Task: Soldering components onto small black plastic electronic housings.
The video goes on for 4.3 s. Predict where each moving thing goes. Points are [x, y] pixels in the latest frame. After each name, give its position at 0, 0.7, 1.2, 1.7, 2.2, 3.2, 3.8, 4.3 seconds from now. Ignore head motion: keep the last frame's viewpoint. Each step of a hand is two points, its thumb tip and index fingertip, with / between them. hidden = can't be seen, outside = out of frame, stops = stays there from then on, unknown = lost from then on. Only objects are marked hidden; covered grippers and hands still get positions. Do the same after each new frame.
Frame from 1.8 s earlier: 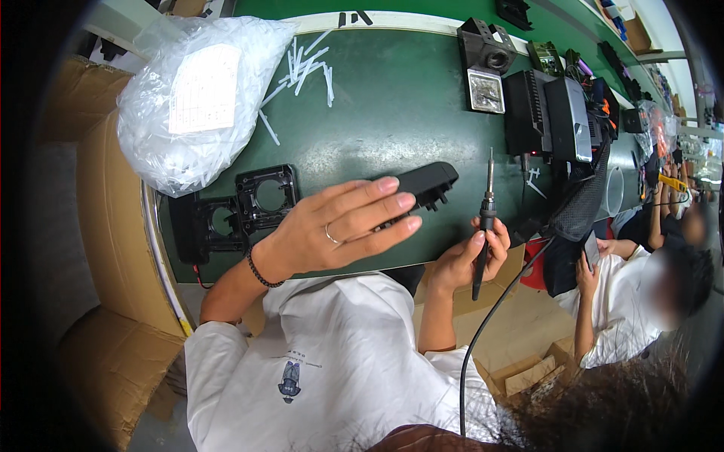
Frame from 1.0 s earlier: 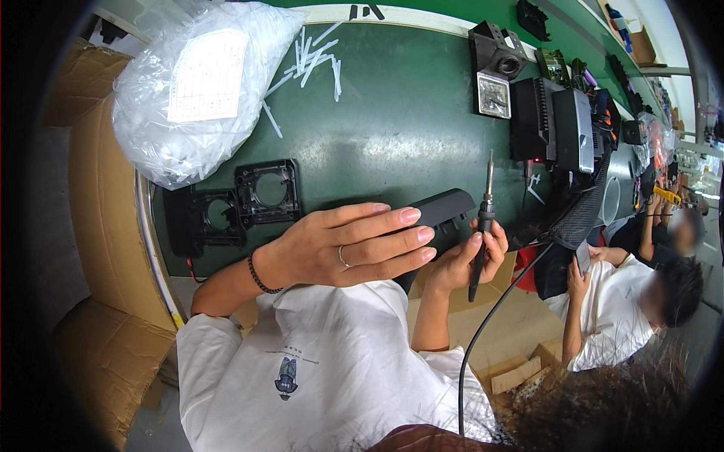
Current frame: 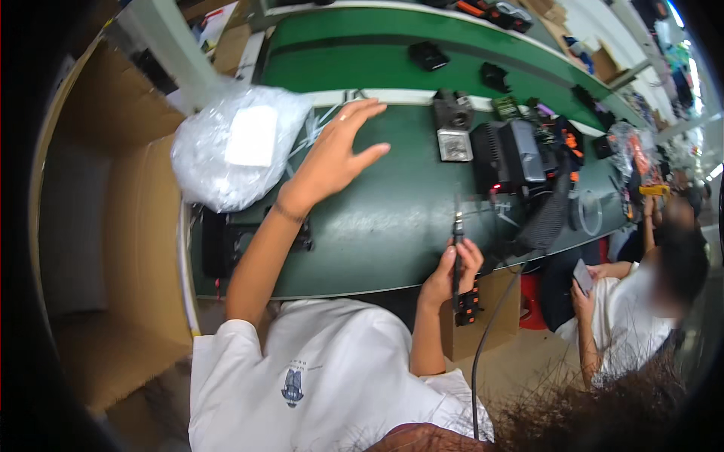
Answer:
soldering iron: [458, 234] [459, 232] [447, 227] [434, 202] [444, 213] [442, 214] [455, 230] [426, 250]
black plastic housing: [296, 229] [356, 218] [372, 216] [379, 220] [389, 226] [387, 226] [389, 210] [378, 190]
black plastic housing: [240, 243] [299, 235] [322, 226] stops
translucent plastic strip: [294, 175] [294, 175] [327, 207] [366, 243] [386, 248] [383, 247] [382, 227] [381, 208]
left hand: [385, 149]/[383, 106] [345, 267]/[340, 225] [296, 187]/[298, 181] [354, 253]/[357, 239] [372, 260]/[391, 247] [355, 261]/[369, 246] [363, 240]/[382, 190] [359, 223]/[372, 172]
right hand: [451, 249]/[457, 245] [454, 250]/[460, 244] [436, 250]/[432, 242] [392, 249]/[392, 218] [398, 257]/[402, 226] [396, 257]/[400, 227] [465, 279]/[460, 246] [428, 261]/[441, 261]

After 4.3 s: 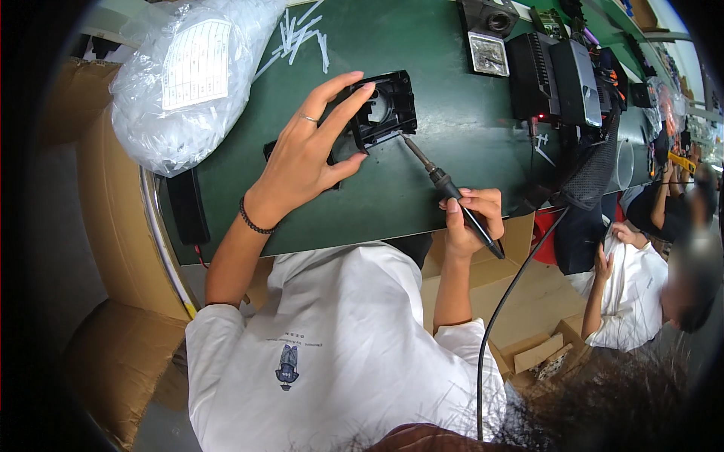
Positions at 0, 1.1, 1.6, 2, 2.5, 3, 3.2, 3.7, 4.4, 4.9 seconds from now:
soldering iron: [445, 185] [441, 183] [444, 185] [433, 190] [431, 188] [474, 176] [478, 166] [473, 165] [392, 120] [422, 137]
black plastic housing: [382, 110] [378, 109] [378, 107] [378, 106] [378, 105] outside outside stops
black plastic housing: [275, 155] [275, 155] [275, 155] [275, 155] [275, 155] [275, 155] [275, 155] [275, 155] [315, 168] [344, 169]
translucent plastic strip: hidden hidden hidden hidden hidden hidden hidden [339, 49] [274, 204] [349, 206]
right hand: [446, 200]/[462, 201] [447, 198]/[461, 201] [452, 202]/[466, 202] [442, 207]/[455, 202] [440, 205]/[453, 201] [478, 198]/[487, 198] [480, 189]/[489, 189] [474, 189]/[483, 187] [356, 191]/[339, 165] [375, 197]/[366, 170]

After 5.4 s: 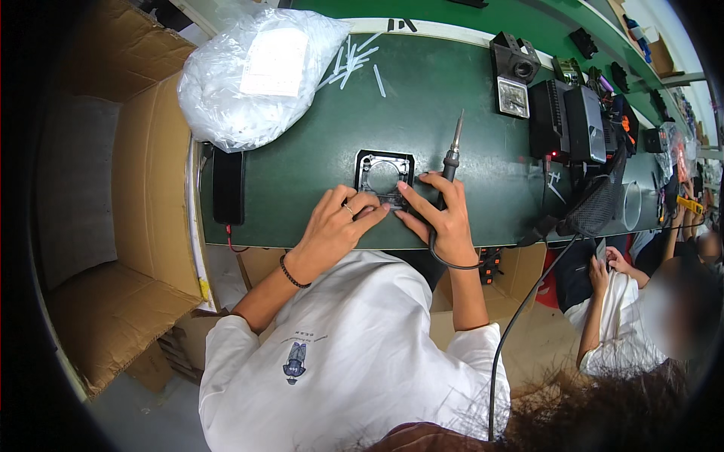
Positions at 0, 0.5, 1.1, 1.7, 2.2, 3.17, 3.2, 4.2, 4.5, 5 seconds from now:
soldering iron: [450, 164] [449, 162] [449, 163] [441, 209] [436, 207] [434, 212] [433, 214] [426, 217] [459, 207] [488, 193]
black plastic housing: [384, 180] [384, 179] [384, 181] [374, 138] [371, 137] [368, 136] [369, 136] [371, 132] [372, 131] outside
translucent plastic strip: [389, 208] hidden hidden [385, 161] [383, 163] [382, 162] [382, 162] [385, 159] [385, 158] hidden
left hand: [368, 221]/[386, 207] [358, 217]/[384, 209] [362, 208]/[377, 161] [366, 182]/[366, 129] stops
right hand: [403, 214]/[401, 186] [403, 213]/[401, 186] [406, 214]/[405, 189] [447, 222]/[462, 223] [438, 222]/[452, 222] [443, 231]/[456, 226] [439, 232]/[454, 227] [430, 233]/[444, 228] [468, 229]/[481, 223] [496, 221]/[502, 213]

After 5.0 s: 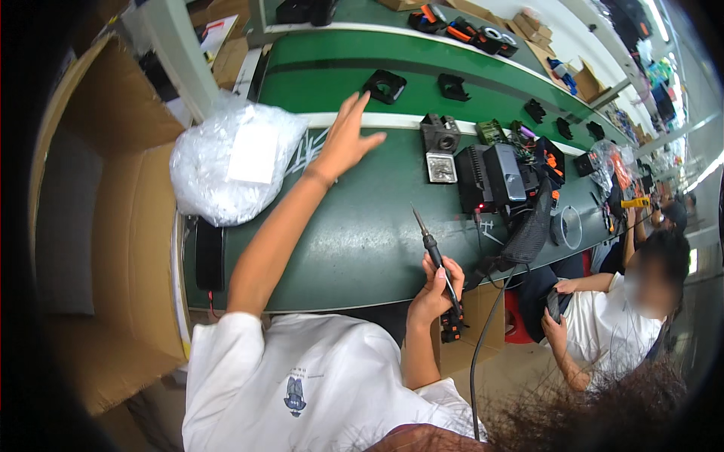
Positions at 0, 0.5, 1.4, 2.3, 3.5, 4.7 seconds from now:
soldering iron: [432, 249] [468, 180] hidden hidden hidden hidden
white foam sheet: [66, 226] [66, 226] [66, 226] [68, 217] [87, 206] [247, 336]
left hand: [382, 136]/[366, 93] [322, 255]/[320, 230] [108, 170]/[98, 173] [62, 278]/[63, 289] [156, 216]/[145, 213] [244, 344]/[243, 331]
right hand: [443, 270]/[446, 263] [487, 202]/[481, 192] [466, 162]/[450, 158] [406, 248]/[407, 234] [403, 242]/[407, 228] [286, 369]/[270, 348]

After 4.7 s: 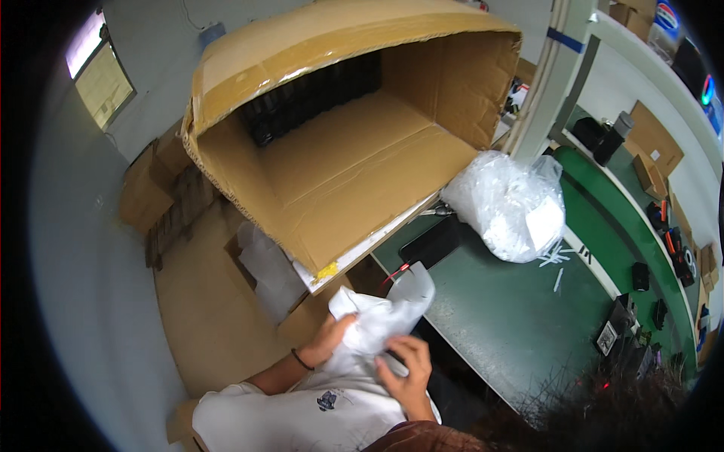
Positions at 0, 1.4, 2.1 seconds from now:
left hand: [356, 316]/[364, 308] [314, 273]/[313, 262] [410, 278]/[415, 250]
right hand: [371, 366]/[387, 342] [370, 332]/[375, 319] [516, 362]/[529, 348]

